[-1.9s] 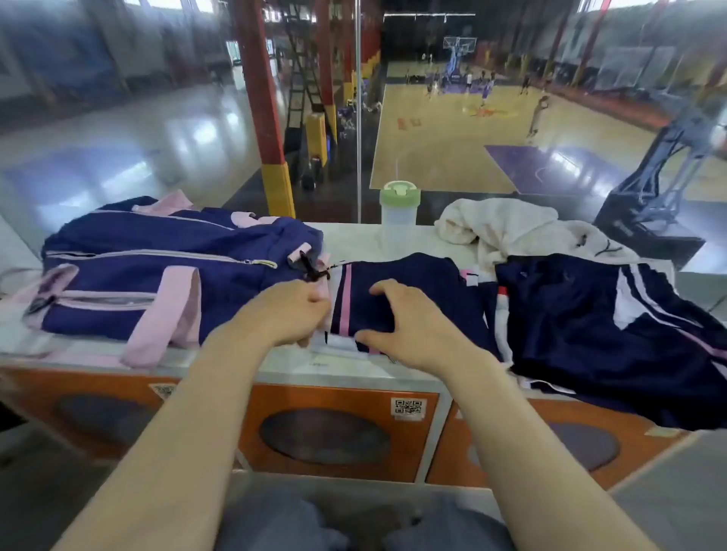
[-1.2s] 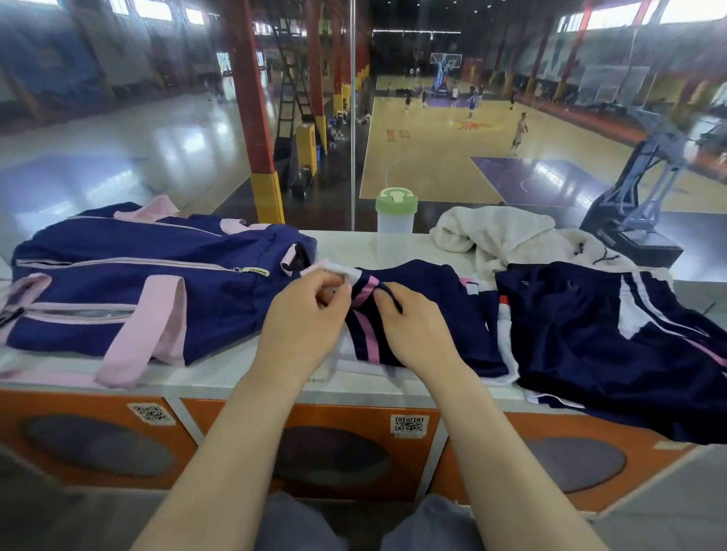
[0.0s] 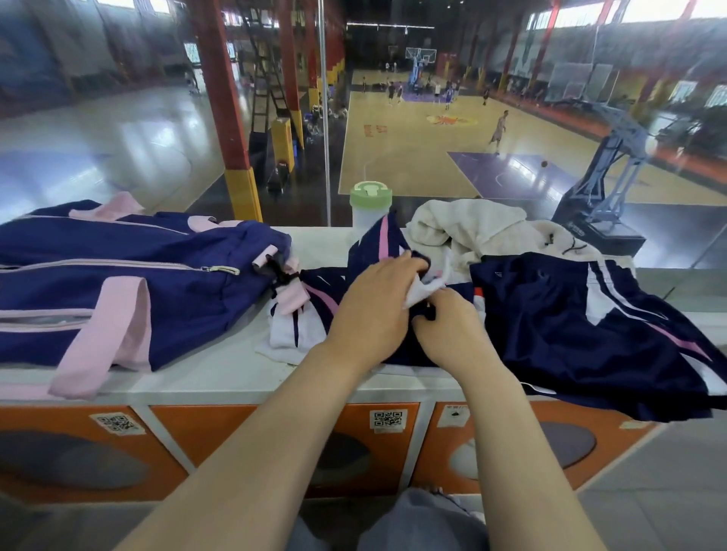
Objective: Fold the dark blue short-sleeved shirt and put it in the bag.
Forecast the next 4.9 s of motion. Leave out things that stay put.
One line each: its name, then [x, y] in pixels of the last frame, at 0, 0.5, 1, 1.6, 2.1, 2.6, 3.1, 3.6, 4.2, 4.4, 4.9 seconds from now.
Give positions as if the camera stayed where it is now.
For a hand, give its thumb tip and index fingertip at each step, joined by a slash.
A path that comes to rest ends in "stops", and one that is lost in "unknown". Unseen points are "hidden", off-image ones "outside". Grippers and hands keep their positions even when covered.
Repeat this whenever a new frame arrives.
blue duffel bag with pink straps: [127, 284] [127, 284] [127, 284] [127, 284] [118, 282] [125, 290] [124, 296] [137, 294] [150, 295] [149, 294] [138, 277]
navy shirt with pink and white trim: [392, 284] [386, 291] [374, 289] [364, 281] [372, 260] [295, 247] [284, 236] [274, 229] [207, 246] [189, 241] [138, 250]
left hand: [408, 289]/[427, 270] [422, 332]/[408, 283] [358, 295]/[354, 267] [327, 274]/[351, 268] [138, 293]/[105, 256] [185, 303]/[184, 284] [199, 292]/[207, 311] [187, 291]/[185, 215] [169, 291]/[187, 223] [136, 253]/[180, 219] [121, 169]/[143, 185]
right hand: [426, 313]/[409, 299] [425, 283]/[412, 296] [390, 305]/[374, 268] [333, 316]/[360, 274] [387, 254]/[382, 272] [322, 245]/[313, 259] [298, 236]/[285, 236] [296, 236]/[277, 234] [228, 258]/[228, 228] [209, 264]/[211, 224] [162, 320]/[155, 269]

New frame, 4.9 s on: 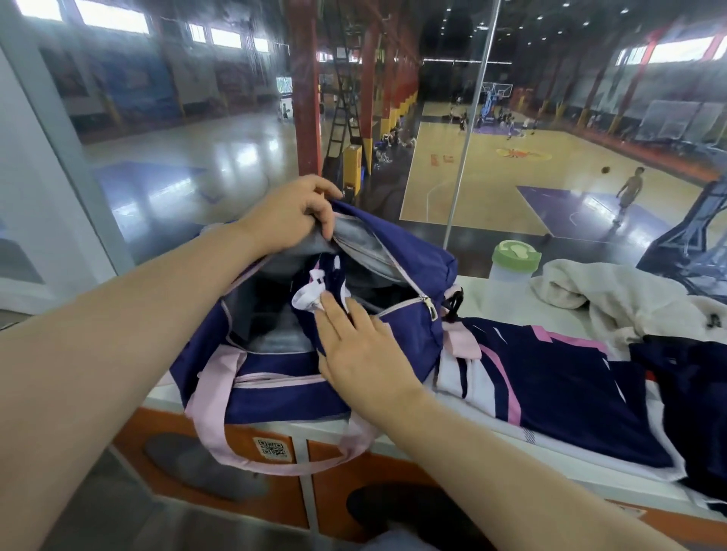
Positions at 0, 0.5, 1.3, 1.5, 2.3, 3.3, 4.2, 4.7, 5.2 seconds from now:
blue duffel bag with pink straps: [312, 318] [315, 317] [323, 321] [323, 321] [324, 321] [288, 323] stops
navy shirt with pink and white trim: [320, 295] [366, 300] [389, 293] [390, 296] [381, 302] [408, 334] stops
navy shirt with pink and white trim: [557, 386] [557, 386] [557, 386] [557, 386] [557, 386] [557, 386] [558, 388] [579, 398] [584, 389]
left hand: [309, 220]/[330, 237] [310, 235]/[333, 216] [318, 239]/[339, 224] [319, 243]/[339, 228] [316, 247]/[342, 227] [499, 367]/[511, 339] [418, 348]/[422, 335] [530, 344]/[508, 329] [554, 354]/[570, 320]
right hand: [332, 363]/[330, 313] [373, 334]/[370, 306] [373, 332]/[389, 304] [368, 325]/[360, 313] [352, 342]/[368, 297] [536, 391]/[535, 362] [484, 373]/[477, 345] [508, 371]/[487, 370] [623, 386]/[601, 365]

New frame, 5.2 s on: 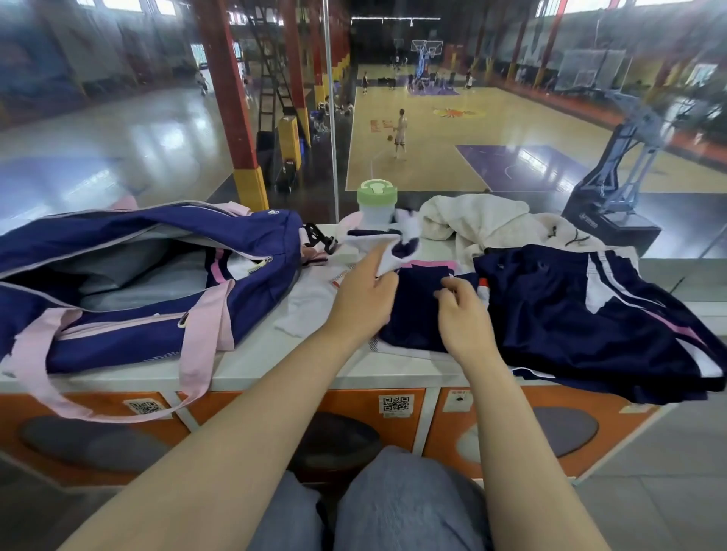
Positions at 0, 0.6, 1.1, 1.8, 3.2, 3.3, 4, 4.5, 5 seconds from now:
blue duffel bag with pink straps: [142, 284] [142, 284] [142, 284] [142, 284] [142, 284] [142, 284] [142, 284] [173, 281] [171, 270]
navy shirt with pink and white trim: [415, 298] [425, 299] [418, 294] [429, 280] [236, 274] [208, 275] [155, 292] [157, 295] [152, 257]
left hand: [385, 271]/[400, 239] [419, 310]/[448, 289] [404, 295]/[391, 277] [423, 300]/[416, 260] [215, 289]/[209, 219] [186, 304]/[171, 237] [84, 275]/[126, 273] [127, 248]/[144, 219] [119, 162]/[122, 170]
right hand: [447, 290]/[438, 277] [460, 291]/[471, 272] [445, 314]/[455, 275] [444, 306]/[457, 273] [245, 275]/[245, 233] [216, 282]/[208, 237] [99, 311]/[145, 270] [146, 303]/[148, 297] [142, 256]/[144, 239]

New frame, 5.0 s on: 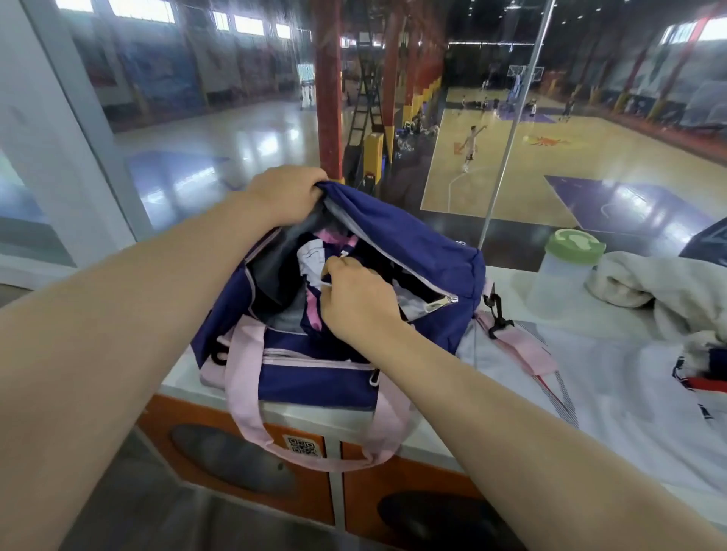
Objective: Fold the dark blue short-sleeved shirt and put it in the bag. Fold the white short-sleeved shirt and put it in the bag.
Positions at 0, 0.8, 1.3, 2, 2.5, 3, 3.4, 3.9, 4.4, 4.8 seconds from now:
blue duffel bag with pink straps: [341, 301] [335, 309] [337, 308] [337, 315] [336, 327] stops
navy shirt with pink and white trim: [324, 284] [324, 300] [331, 291] [321, 308] [310, 301] stops
white short-sleeved shirt: [608, 398] [608, 398] [608, 398] [608, 398] [608, 398] [595, 378] [596, 384] [585, 386] [544, 376] [569, 369]
left hand: [319, 186]/[320, 194] [307, 198]/[308, 207] [306, 204]/[307, 213] [323, 278]/[340, 242] [509, 363]/[517, 331] [501, 376]/[466, 359] [520, 368]/[488, 324] [543, 368]/[506, 339] [498, 355]/[478, 323] [606, 378]/[628, 319]
right hand: [330, 287]/[329, 268] [357, 287]/[345, 252] [303, 308]/[321, 277] [330, 329]/[339, 307] [533, 391]/[528, 357] [548, 432]/[549, 380] [567, 409]/[545, 401] [554, 422]/[586, 447] [557, 432]/[592, 382] [668, 410]/[654, 380]

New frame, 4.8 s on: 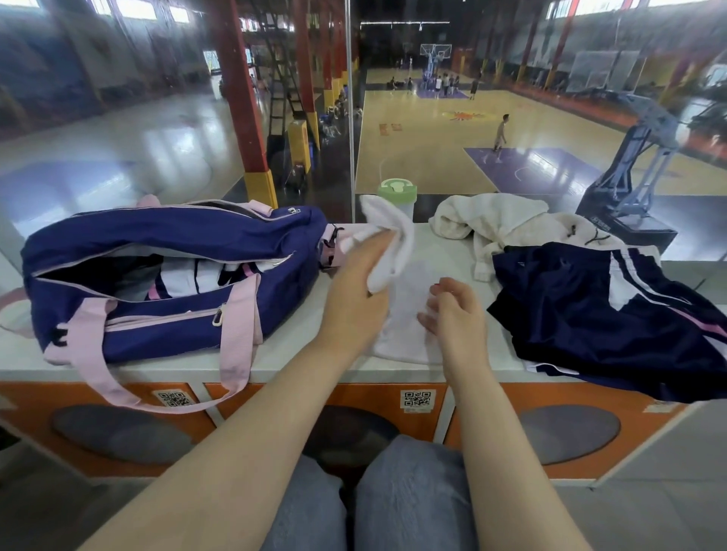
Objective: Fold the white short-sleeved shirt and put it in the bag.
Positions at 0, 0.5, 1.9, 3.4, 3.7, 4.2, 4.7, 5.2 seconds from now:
blue duffel bag with pink straps: [168, 279] [168, 279] [168, 279] [213, 272] [208, 269] [211, 264] [218, 267] [222, 266]
white short-sleeved shirt: [400, 290] [403, 297] [393, 289] [226, 273] [227, 271] [159, 261] [149, 265] [150, 245]
left hand: [383, 279]/[389, 231] [446, 344]/[454, 308] [380, 281]/[354, 256] [97, 256]/[120, 227] [74, 236]/[100, 204] [74, 225]/[105, 184] [63, 237]/[106, 195] [61, 242]/[105, 195]
right hand: [442, 298]/[438, 280] [465, 297]/[475, 290] [429, 294]/[449, 280] [213, 261]/[200, 238] [205, 257]/[197, 236] [151, 249]/[161, 231] [121, 253]/[145, 239] [75, 273]/[80, 262]

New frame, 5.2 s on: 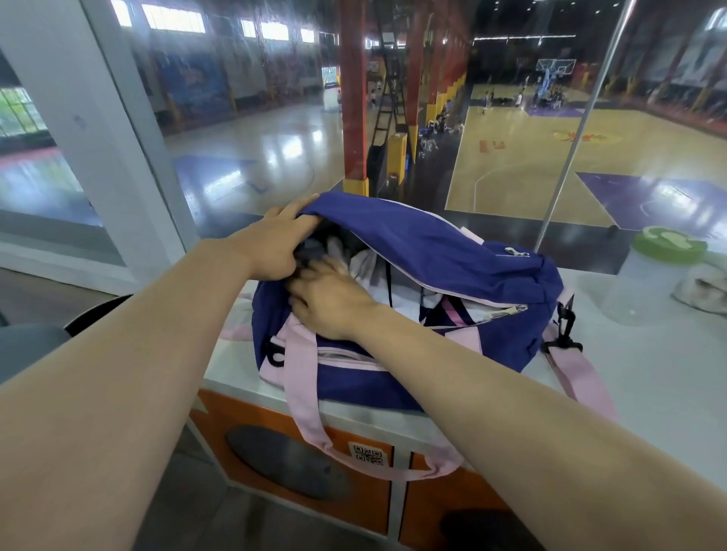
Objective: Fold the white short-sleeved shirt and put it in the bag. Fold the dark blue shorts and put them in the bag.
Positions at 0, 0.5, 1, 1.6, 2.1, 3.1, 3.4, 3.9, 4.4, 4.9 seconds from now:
blue duffel bag with pink straps: [403, 298] [390, 301] [389, 301] [380, 300] stops
white short-sleeved shirt: [329, 261] [324, 265] [322, 291] [313, 288] [313, 288] [313, 288] hidden hidden hidden hidden
left hand: [281, 258]/[324, 213] [274, 264]/[316, 222] [312, 281]/[338, 262] [639, 361]/[659, 306] outside outside outside outside outside outside
right hand: [291, 293]/[290, 279] [285, 302]/[278, 277] [343, 327]/[336, 292] [723, 427]/[705, 359] outside outside outside outside outside outside

